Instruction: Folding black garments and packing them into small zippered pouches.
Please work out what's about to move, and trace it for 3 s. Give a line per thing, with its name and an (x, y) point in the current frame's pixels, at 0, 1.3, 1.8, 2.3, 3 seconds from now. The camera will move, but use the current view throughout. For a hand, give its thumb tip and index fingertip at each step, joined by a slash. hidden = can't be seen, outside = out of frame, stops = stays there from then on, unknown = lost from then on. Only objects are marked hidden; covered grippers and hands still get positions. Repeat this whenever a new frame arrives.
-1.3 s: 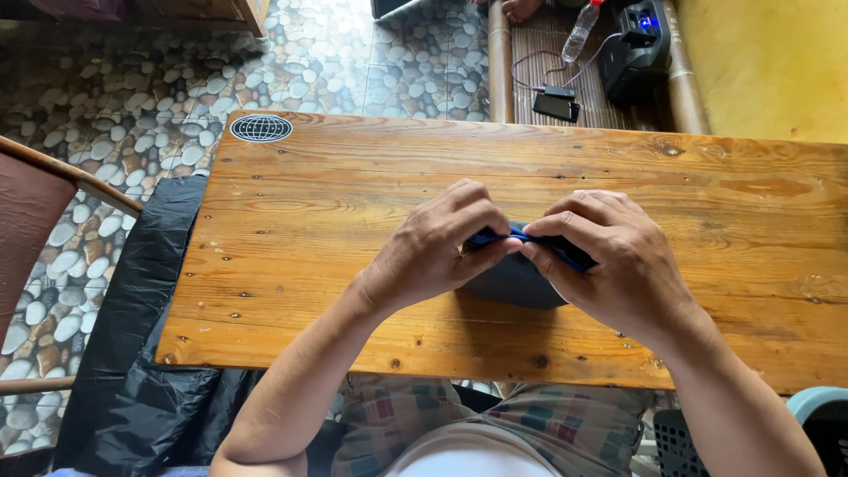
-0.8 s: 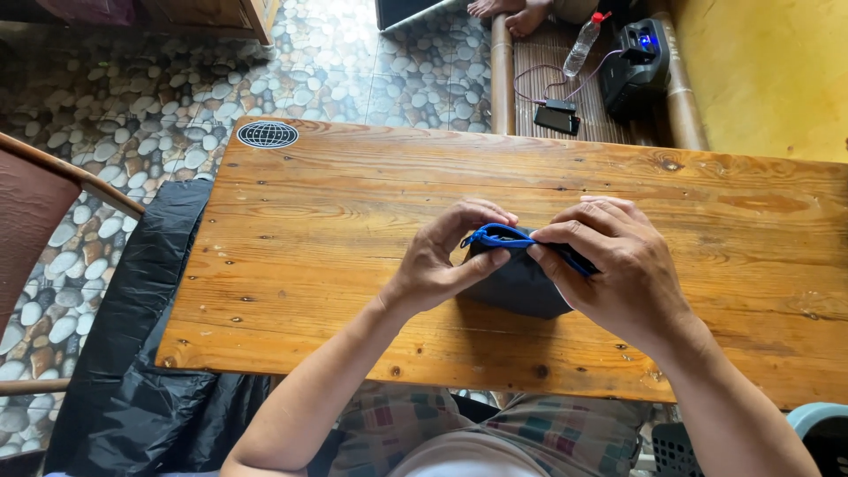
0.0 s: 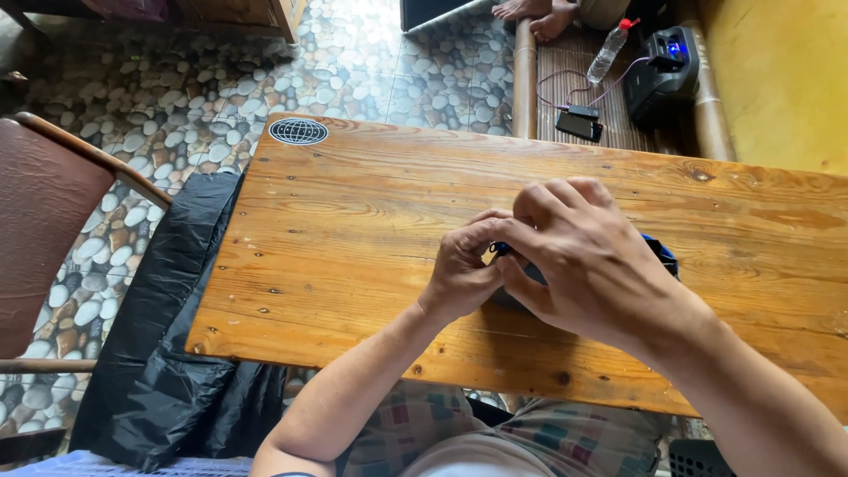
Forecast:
dark gray pouch with blue zipper: (550, 272) (587, 270) (542, 277) (547, 262) (586, 258)
left hand: (525, 255)/(533, 239) (528, 250)/(532, 244) (525, 245)/(527, 224) (501, 240)/(502, 220) (590, 278)/(593, 234)
right hand: (503, 265)/(489, 229) (533, 249)/(514, 236) (555, 232)/(545, 218) (589, 276)/(596, 238) (597, 286)/(602, 252)

